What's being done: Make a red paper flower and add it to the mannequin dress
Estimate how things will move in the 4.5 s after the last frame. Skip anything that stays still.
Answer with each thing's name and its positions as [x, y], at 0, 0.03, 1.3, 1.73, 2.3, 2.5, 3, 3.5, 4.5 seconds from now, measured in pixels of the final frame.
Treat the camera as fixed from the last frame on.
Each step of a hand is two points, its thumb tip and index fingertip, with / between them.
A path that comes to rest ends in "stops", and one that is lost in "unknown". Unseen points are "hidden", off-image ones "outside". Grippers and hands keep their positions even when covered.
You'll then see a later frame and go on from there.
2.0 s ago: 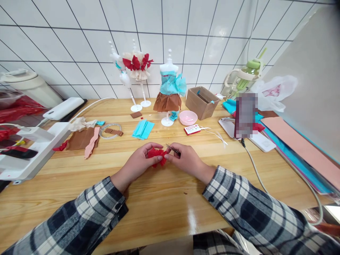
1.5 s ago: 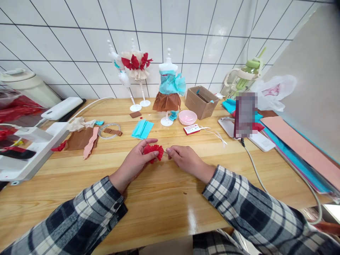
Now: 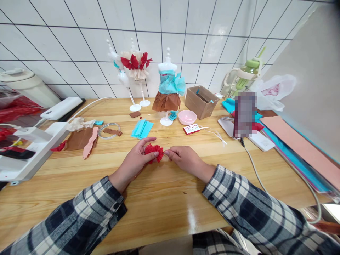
right hand: [165, 152]/[170, 161] [165, 152]/[170, 161] [164, 152]/[172, 164] [166, 149]/[172, 162] [165, 151]/[172, 163] [165, 151]/[172, 163] [165, 152]/[172, 163] [166, 150]/[172, 162] [167, 159]/[167, 159]

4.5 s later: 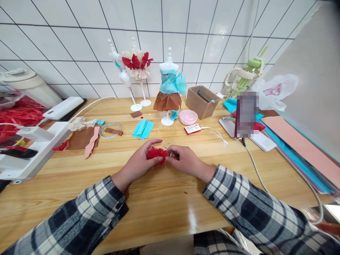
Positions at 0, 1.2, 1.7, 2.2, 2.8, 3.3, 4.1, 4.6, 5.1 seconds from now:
left hand: [164, 158]/[161, 142] [160, 152]/[157, 138] [161, 153]/[157, 138] [162, 153]/[157, 139] [160, 153]/[157, 139] [161, 154]/[158, 139] [161, 156]/[159, 140] [160, 151]/[155, 137] [161, 152]/[155, 136]
right hand: [168, 159]/[168, 158] [167, 150]/[171, 160] [166, 151]/[171, 161] [165, 152]/[173, 162] [167, 150]/[173, 162] [167, 150]/[172, 163] [166, 153]/[172, 165] [168, 149]/[173, 162] [166, 152]/[171, 162]

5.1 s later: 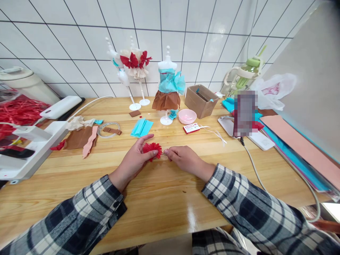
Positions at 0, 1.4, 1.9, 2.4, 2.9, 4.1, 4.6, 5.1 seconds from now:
small black thread snips: [165, 152] [165, 153] [165, 155] [165, 156] [165, 156] [172, 152] [166, 150] [166, 151]
left hand: [159, 151]/[154, 136] [158, 152]/[154, 136] [160, 155]/[157, 137] [160, 155]/[157, 137] [159, 153]/[155, 136] [163, 155]/[160, 141] [159, 151]/[155, 136] [159, 152]/[155, 136]

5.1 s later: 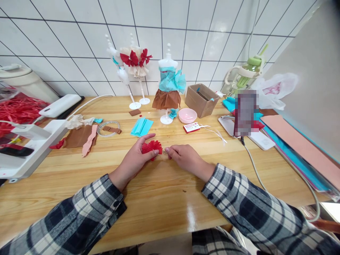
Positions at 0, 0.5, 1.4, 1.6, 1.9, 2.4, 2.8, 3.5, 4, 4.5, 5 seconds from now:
right hand: [166, 149]/[170, 159] [165, 151]/[170, 160] [165, 150]/[170, 163] [165, 150]/[170, 163] [164, 151]/[170, 163] [164, 151]/[170, 164] [164, 151]/[170, 164] [167, 147]/[169, 158] [164, 156]/[164, 158] [167, 146]/[169, 159] [165, 150]/[169, 161]

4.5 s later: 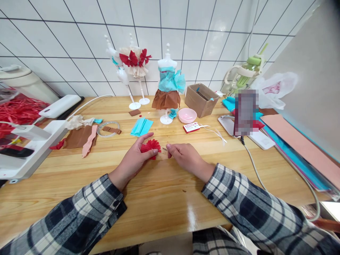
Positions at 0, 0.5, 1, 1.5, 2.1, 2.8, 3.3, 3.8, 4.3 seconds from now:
red paper flower: [151, 147] [152, 148] [152, 148] [152, 149] [153, 150] [153, 151] [152, 149] [156, 154] [163, 155]
small black thread snips: [166, 149] [165, 151] [165, 152] [165, 154] [166, 154] [166, 157] [166, 152] [172, 151] [175, 150]
left hand: [158, 150]/[154, 134] [159, 152]/[154, 135] [160, 152]/[155, 135] [160, 152]/[155, 135] [161, 153]/[157, 136] [161, 154]/[157, 137] [159, 153]/[155, 136] [164, 160]/[162, 140] [164, 155]/[162, 139]
right hand: [167, 146]/[169, 159] [164, 150]/[168, 161] [164, 151]/[169, 162] [164, 151]/[170, 163] [165, 150]/[170, 164] [165, 151]/[172, 165] [168, 146]/[172, 160] [160, 158]/[162, 151] [164, 154]/[166, 152]

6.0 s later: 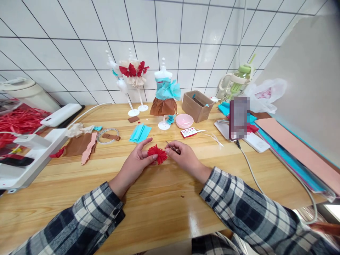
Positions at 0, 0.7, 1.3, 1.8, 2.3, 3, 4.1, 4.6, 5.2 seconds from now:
red paper flower: [157, 154] [158, 151] [180, 131] [168, 137] [157, 107] [158, 97] [160, 98] [160, 97] [159, 96]
small black thread snips: [174, 149] [181, 145] stops
mannequin in blue and brown dress: [164, 97] [164, 97] [164, 97] [162, 100] [161, 105] [160, 114] [162, 116] stops
left hand: [159, 155]/[153, 140] [160, 154]/[157, 152] [157, 130]/[153, 125] [166, 121]/[166, 122] unknown
right hand: [167, 151]/[166, 151] [163, 156]/[162, 144] [181, 133]/[184, 131] [171, 138]/[173, 137] [162, 108]/[165, 106] [162, 98]/[164, 95] [162, 98]/[166, 81] [166, 103]/[159, 98] [164, 102]/[155, 95]

